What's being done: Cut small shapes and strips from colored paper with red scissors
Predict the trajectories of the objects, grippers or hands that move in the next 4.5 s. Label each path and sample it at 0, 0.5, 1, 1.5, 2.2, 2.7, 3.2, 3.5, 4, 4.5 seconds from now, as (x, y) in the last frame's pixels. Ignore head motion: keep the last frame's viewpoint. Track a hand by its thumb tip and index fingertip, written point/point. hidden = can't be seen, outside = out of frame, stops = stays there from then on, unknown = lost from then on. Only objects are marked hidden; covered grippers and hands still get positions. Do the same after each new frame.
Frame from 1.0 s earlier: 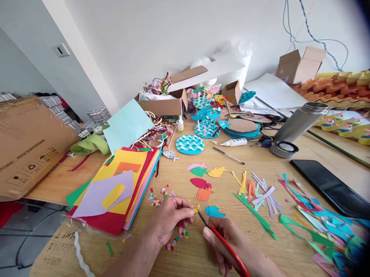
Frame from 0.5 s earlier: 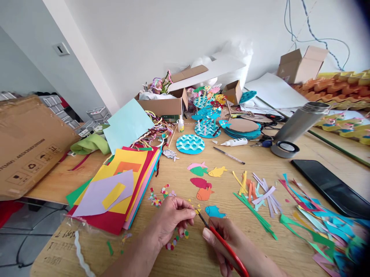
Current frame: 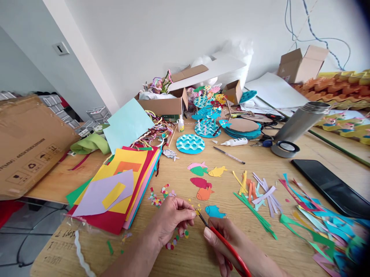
left hand: (198, 213)/(195, 215) (198, 213)/(195, 216) (197, 213)/(194, 215) (197, 208)/(192, 214) (195, 211)/(192, 215) (192, 204)/(188, 208) (200, 216)/(196, 218) (199, 213)/(196, 216) (199, 216)/(196, 218) (200, 217)/(196, 219)

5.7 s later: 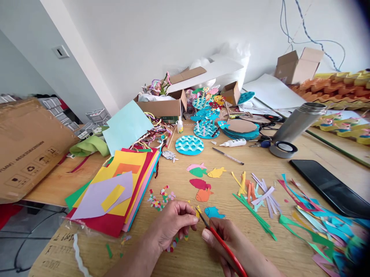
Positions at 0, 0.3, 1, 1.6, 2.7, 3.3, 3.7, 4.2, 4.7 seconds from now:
red-handled scissors: (221, 242) (222, 242) (221, 243) (220, 244) (226, 232) (223, 241) (223, 244) stops
small yellow paper piece: (198, 215) (197, 214) (192, 209) (192, 213) (203, 228) (193, 207) (195, 214) (195, 216) (195, 217)
left hand: (199, 218)/(195, 219) (198, 216)/(195, 218) (191, 211)/(190, 214) (194, 217)/(190, 216) (201, 231)/(200, 229) (194, 207)/(189, 209) (195, 214)/(191, 216) (197, 217)/(191, 218) (197, 218)/(191, 219)
right hand: (196, 232)/(210, 239) (198, 231)/(211, 239) (196, 234)/(210, 241) (195, 236)/(211, 240) (200, 227)/(213, 226) (199, 231)/(209, 243) (197, 238)/(210, 244) stops

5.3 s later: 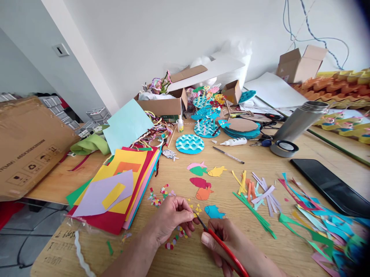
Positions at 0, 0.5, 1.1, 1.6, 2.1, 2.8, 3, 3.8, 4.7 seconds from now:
small yellow paper piece: (195, 215) (195, 211) (195, 211) (193, 212) (194, 207) (196, 210) stops
left hand: (197, 216)/(191, 216) (195, 210)/(193, 213) (195, 211)/(193, 215) (195, 214)/(192, 217) (193, 206)/(191, 210) (197, 211)/(196, 216) (197, 211)/(195, 217) stops

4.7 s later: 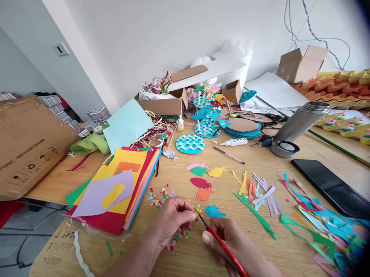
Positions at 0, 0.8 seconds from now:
left hand: (198, 214)/(195, 218) (180, 197)/(179, 199)
right hand: (197, 236)/(212, 240) (200, 234)/(212, 251)

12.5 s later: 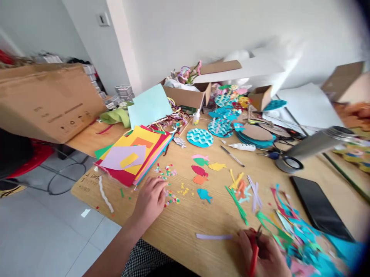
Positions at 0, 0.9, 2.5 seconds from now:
lavender paper strip: (214, 237) (231, 242) outside
left hand: (164, 190)/(172, 186) (219, 239)/(218, 243) outside

